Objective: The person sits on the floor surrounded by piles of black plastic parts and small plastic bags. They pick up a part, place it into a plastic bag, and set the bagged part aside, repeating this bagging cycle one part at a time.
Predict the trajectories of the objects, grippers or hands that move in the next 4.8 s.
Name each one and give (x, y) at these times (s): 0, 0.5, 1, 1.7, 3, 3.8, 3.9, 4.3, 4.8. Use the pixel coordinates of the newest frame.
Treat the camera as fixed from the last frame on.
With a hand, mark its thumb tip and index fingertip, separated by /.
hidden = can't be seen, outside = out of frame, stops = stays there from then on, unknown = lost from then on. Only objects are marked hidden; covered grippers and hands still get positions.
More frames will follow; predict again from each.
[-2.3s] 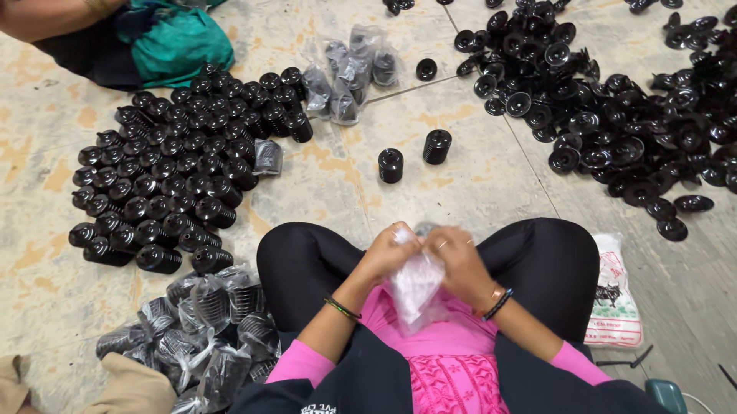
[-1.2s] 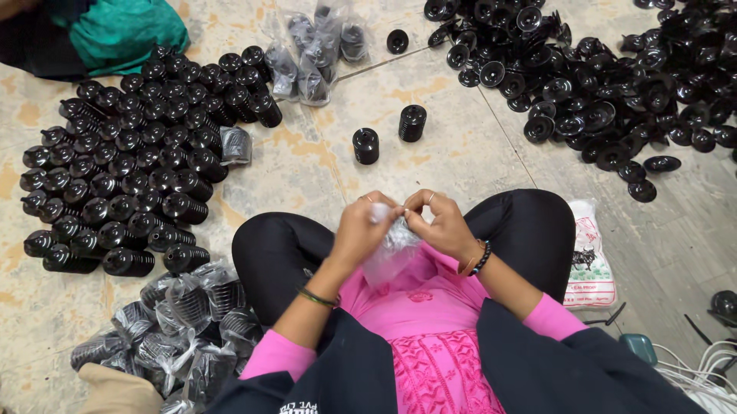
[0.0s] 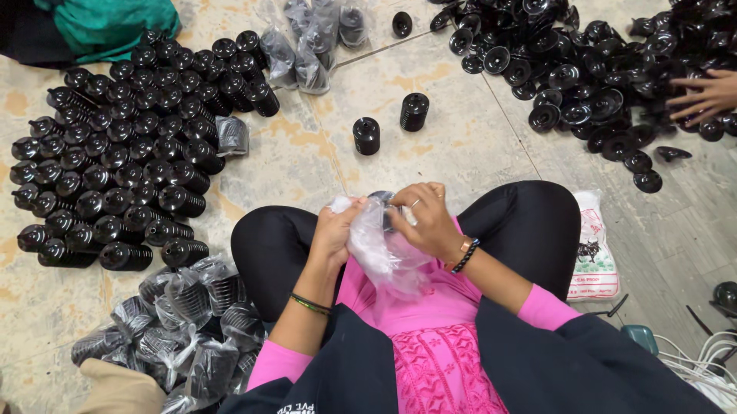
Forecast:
bagged stack of black plastic parts: (383, 209) (360, 209) hidden hidden hidden hidden hidden hidden hidden
stack of black plastic parts: (413, 112) (413, 112) (411, 116) hidden (404, 178) (382, 213) (392, 236) (404, 208) (418, 256)
bunch of clear plastic bags: (380, 251) (350, 252) (212, 332) (377, 208) (391, 219) (364, 237) (357, 233) (363, 248) (372, 274)
left hand: (364, 203)/(362, 201) (337, 218)/(330, 218) (245, 311)/(253, 312) (369, 152)/(369, 157) (382, 181)/(379, 179) (381, 173)/(388, 174) (375, 187)/(379, 188) (379, 203)/(379, 212) (418, 244)/(410, 239)
right hand: (391, 213)/(395, 204) (374, 211)/(382, 208) (400, 129)/(402, 100) (397, 182)/(392, 161) (413, 164)/(414, 169) (408, 171)/(406, 176) (421, 178)/(421, 184) (430, 222)/(433, 220) (427, 220)/(425, 217)

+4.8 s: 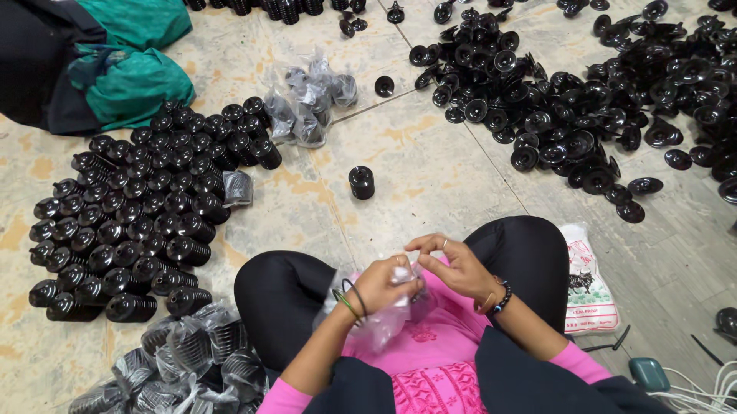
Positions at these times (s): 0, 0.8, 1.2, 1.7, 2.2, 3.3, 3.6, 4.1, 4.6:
stack of black plastic parts: (412, 294) (396, 282) (403, 274) (392, 258) (380, 255) (396, 297) (393, 240) (381, 234) (371, 241)
bunch of clear plastic bags: (371, 316) (380, 303) (350, 292) (384, 312) (372, 299) (362, 314) (377, 294) (386, 290) (370, 297)
left hand: (414, 284)/(406, 279) (395, 254)/(389, 258) (394, 277)/(394, 268) (392, 254)/(384, 259) (381, 250)/(377, 255) (391, 267)/(381, 265) (391, 248)/(385, 247) (377, 233)/(374, 240) (356, 244)/(352, 244)
right hand: (420, 259)/(418, 257) (410, 266)/(413, 263) (409, 266)/(410, 265) (405, 263)/(402, 254) (402, 280)/(402, 276) (400, 271)/(399, 268) (400, 248)/(402, 244) (392, 236)/(393, 233) (381, 235)/(385, 236)

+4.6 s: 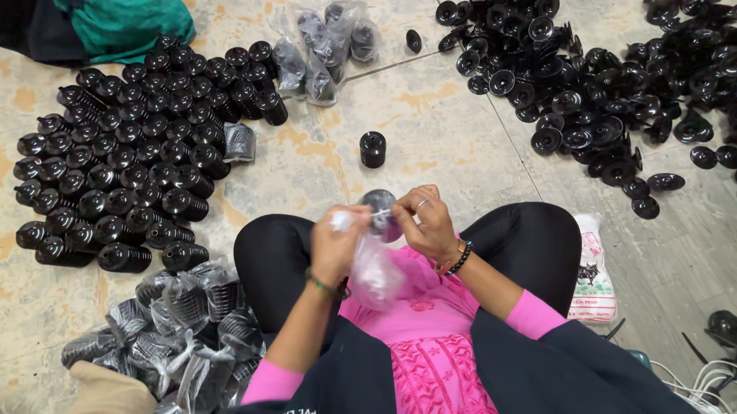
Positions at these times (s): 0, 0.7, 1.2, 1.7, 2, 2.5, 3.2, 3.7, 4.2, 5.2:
stack of black plastic parts: (372, 149) (383, 185) (391, 194) (401, 207) (401, 207) (398, 214) (397, 243) (388, 239) (413, 249) (415, 254)
bunch of clear plastic bags: (373, 271) (290, 314) (395, 228) (378, 289) (369, 308) (392, 246) (387, 275) (400, 269) (394, 283) (380, 265)
left hand: (363, 216)/(360, 216) (292, 254)/(303, 255) (398, 184)/(393, 186) (380, 236)/(382, 250) (378, 262)/(379, 265) (385, 204)/(377, 210) (385, 209)/(386, 214) (386, 210)/(389, 219) (420, 241)/(412, 239) (405, 225)/(397, 223)
right hand: (392, 209)/(395, 211) (379, 196)/(373, 168) (409, 204)/(408, 197) (437, 209)/(429, 222) (425, 261)/(416, 257) (407, 195)/(407, 201) (421, 210)/(422, 218) (422, 246)/(420, 243) (420, 229)/(418, 221) (413, 228)/(413, 228)

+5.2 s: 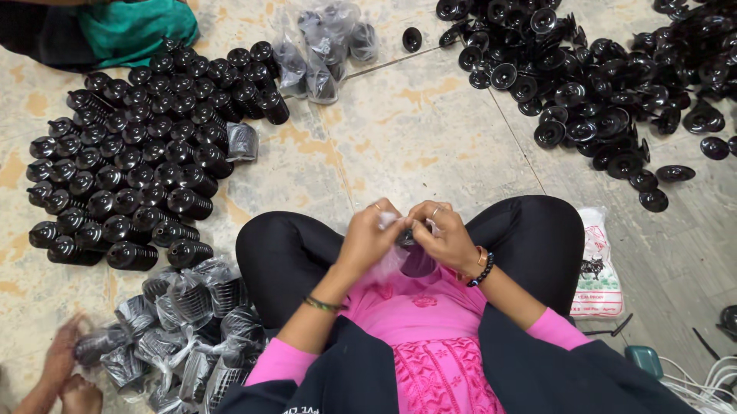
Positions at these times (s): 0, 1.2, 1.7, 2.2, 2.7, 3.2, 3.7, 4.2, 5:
stack of black plastic parts: (415, 251) (397, 209) (410, 237) (414, 233) (406, 226) (393, 223) (265, 408) hidden hidden
bunch of clear plastic bags: (380, 262) (387, 261) (339, 250) (382, 266) (373, 275) (362, 271) (230, 378) (237, 243) (253, 241)
bagged stack of black plastic parts: (291, 67) (291, 67) (291, 67) (291, 67) (291, 67) (291, 67) (291, 67) (291, 67) (305, 86)
bagged stack of black plastic parts: (322, 85) (322, 85) (322, 85) (322, 85) (322, 85) (322, 85) (322, 85) (322, 85) (331, 98)
left hand: (405, 222)/(397, 221) (386, 208)/(386, 212) (411, 225)/(403, 224) (405, 225)/(399, 225) (402, 227)/(395, 228) (373, 220)/(367, 220) (223, 299)/(230, 298) (291, 185)/(280, 189) (304, 206)/(298, 213)
right hand: (414, 225)/(413, 225) (415, 234)/(416, 234) (418, 229)/(415, 220) (415, 236)/(416, 233) (414, 232)/(416, 227) (402, 223)/(407, 222) (344, 263)/(345, 252) (361, 192)/(366, 182) (287, 75)/(300, 70)

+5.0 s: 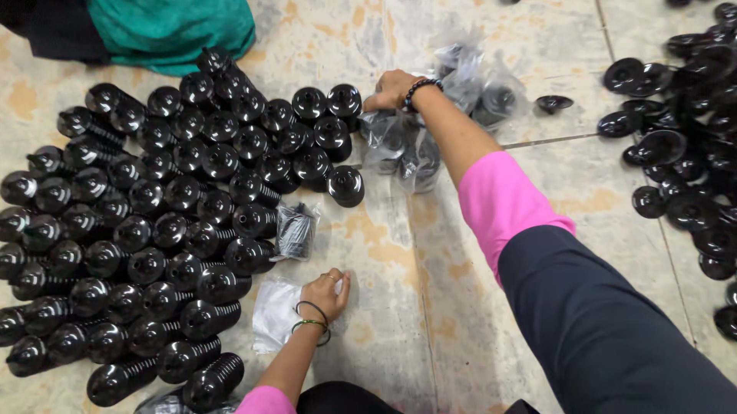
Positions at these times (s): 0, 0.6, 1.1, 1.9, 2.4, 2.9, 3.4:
bunch of clear plastic bags: (280, 313) (280, 301) (369, 200) (389, 276) (287, 296) outside (259, 391)
bagged stack of black plastic parts: (295, 232) (295, 232) (295, 232) (295, 232) (295, 232) (300, 210) hidden
bagged stack of black plastic parts: (386, 136) (407, 345) stops
bagged stack of black plastic parts: (419, 163) (453, 288) (453, 288) (453, 288) (453, 288) hidden hidden
bagged stack of black plastic parts: (428, 121) (478, 220) (478, 220) (491, 343) (513, 395) hidden hidden
bunch of bagged black stacks: (472, 86) (472, 86) (471, 98) (522, 288) (555, 352) stops
left hand: (347, 274)/(338, 279) (348, 261)/(342, 266) (400, 125)/(382, 102) (468, 259)/(472, 259) (321, 200)/(298, 224) (275, 382)/(270, 379) (208, 331)/(237, 316)
right hand: (360, 105)/(375, 95) (460, 142)/(453, 128) unknown

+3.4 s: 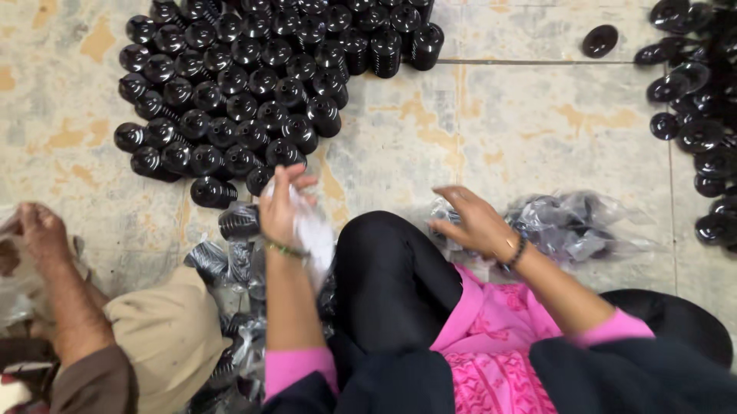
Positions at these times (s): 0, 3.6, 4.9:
bunch of clear plastic bags: (309, 236) (80, 271) (99, 251)
left hand: (276, 176)/(297, 174) (51, 286)/(25, 277) (114, 258)/(133, 248)
right hand: (431, 222)/(436, 188) (459, 265)/(469, 229) (472, 275)/(482, 239)

